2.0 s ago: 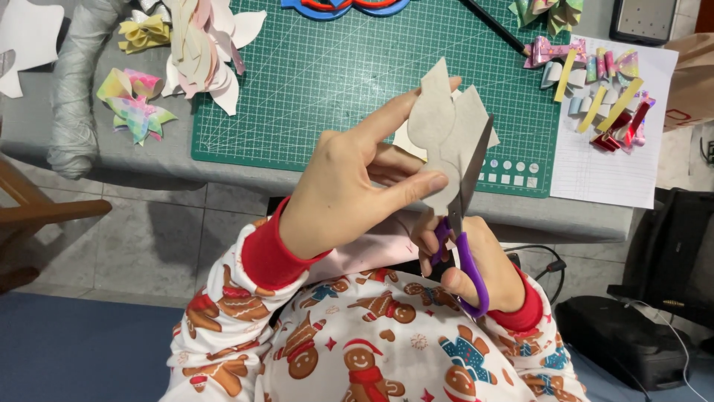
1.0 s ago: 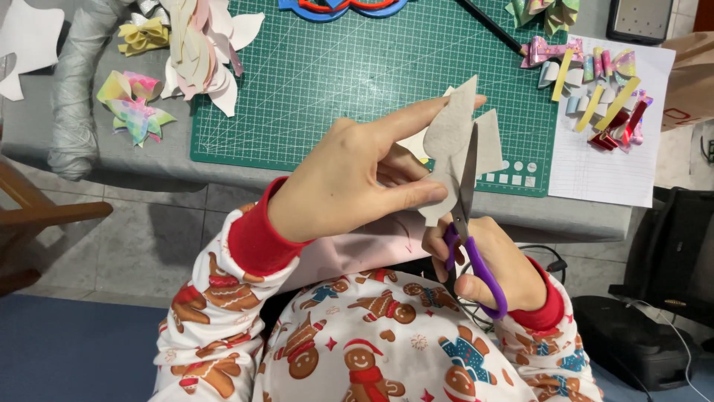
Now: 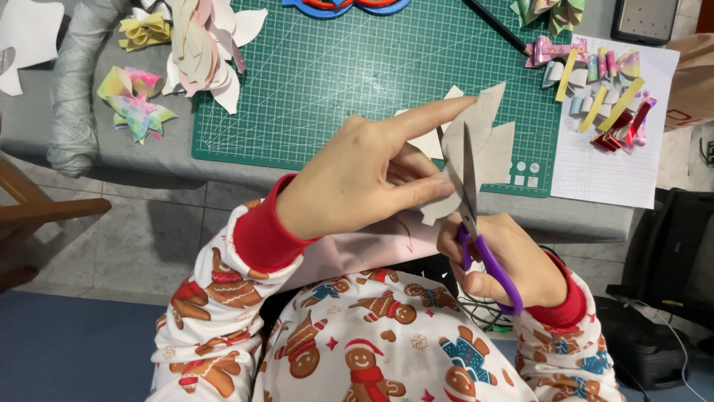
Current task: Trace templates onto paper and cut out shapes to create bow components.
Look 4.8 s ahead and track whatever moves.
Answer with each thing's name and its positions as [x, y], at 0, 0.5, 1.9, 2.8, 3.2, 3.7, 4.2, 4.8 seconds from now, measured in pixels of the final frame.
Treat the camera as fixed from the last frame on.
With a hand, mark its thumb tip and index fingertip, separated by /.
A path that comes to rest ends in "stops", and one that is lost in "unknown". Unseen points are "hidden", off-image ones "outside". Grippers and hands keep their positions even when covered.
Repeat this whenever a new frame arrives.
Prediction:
purple-handled scissors: [471, 226] [474, 225] [476, 224] [454, 220] [450, 220] [449, 223] [453, 219] [456, 217]
cream paper bow shape: [465, 155] [468, 159] [467, 164] [456, 169] [454, 169] [452, 167] [456, 164] [461, 172]
left hand: [441, 189]/[467, 102] [437, 192]/[474, 104] [441, 187]/[458, 111] [443, 187]/[435, 185] [442, 185]/[430, 187] [447, 173]/[441, 158] [448, 170]/[444, 168] [454, 177]/[449, 175]
right hand: [464, 285]/[463, 268] [464, 281]/[472, 264] [461, 280]/[477, 265] [429, 269]/[417, 241] [424, 258]/[423, 249] [417, 259]/[427, 255] [418, 260]/[426, 254] [425, 261]/[431, 246]

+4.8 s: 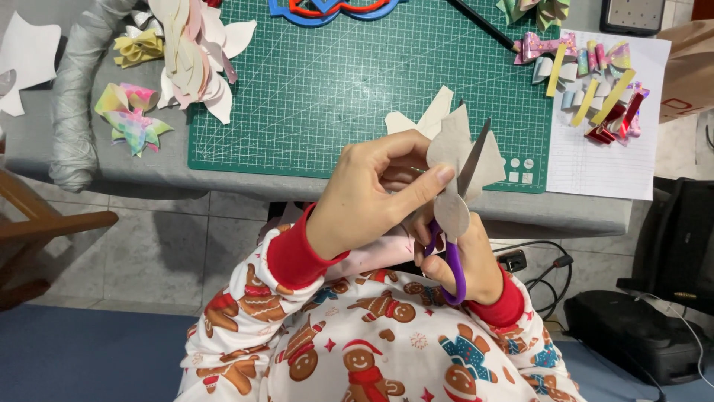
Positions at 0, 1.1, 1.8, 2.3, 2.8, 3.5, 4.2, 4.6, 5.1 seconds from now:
cream paper bow shape: [453, 173] [459, 181] [457, 181] [453, 185] [450, 188] [450, 187] [446, 189] stops
left hand: [446, 178]/[442, 176] [448, 180]/[426, 192] [443, 180]/[421, 193] [441, 186]/[430, 187] [438, 188]/[437, 184] [450, 182]/[449, 176] [444, 185]/[441, 183] [451, 180]/[453, 177] [450, 187]/[449, 185]
right hand: [421, 263]/[428, 247] [430, 259]/[410, 224] [436, 265]/[424, 253] [437, 267]/[431, 254] [434, 272]/[436, 260] [440, 269]/[432, 254] [439, 272]/[441, 266] stops

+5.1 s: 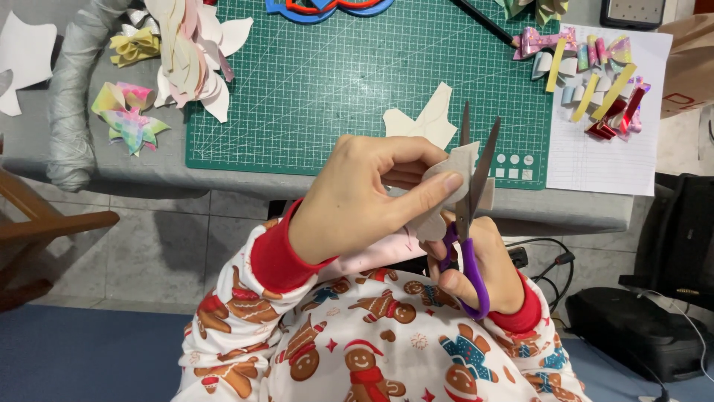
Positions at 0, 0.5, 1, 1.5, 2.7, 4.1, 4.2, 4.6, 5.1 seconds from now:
purple-handled scissors: [463, 221] [463, 227] [465, 228] [467, 227] [477, 224] [454, 219] [454, 219] [458, 216] [467, 227]
cream paper bow shape: [444, 191] [443, 189] [445, 188] [443, 191] [446, 194] [450, 213] [451, 213] [438, 202] [411, 216]
left hand: [449, 186]/[448, 184] [445, 192]/[446, 191] [446, 191]/[449, 190] [446, 196]/[448, 197] [444, 197]/[445, 198] [445, 189]/[445, 189] [445, 189]/[445, 189] [440, 185]/[439, 183] [427, 200]/[427, 200]
right hand: [440, 274]/[440, 264] [441, 285]/[450, 273] [438, 286]/[452, 270] [447, 285]/[455, 265] [456, 284]/[475, 265] [429, 262]/[427, 257] [429, 262]/[425, 254] [435, 269]/[436, 254] [462, 288]/[468, 269]

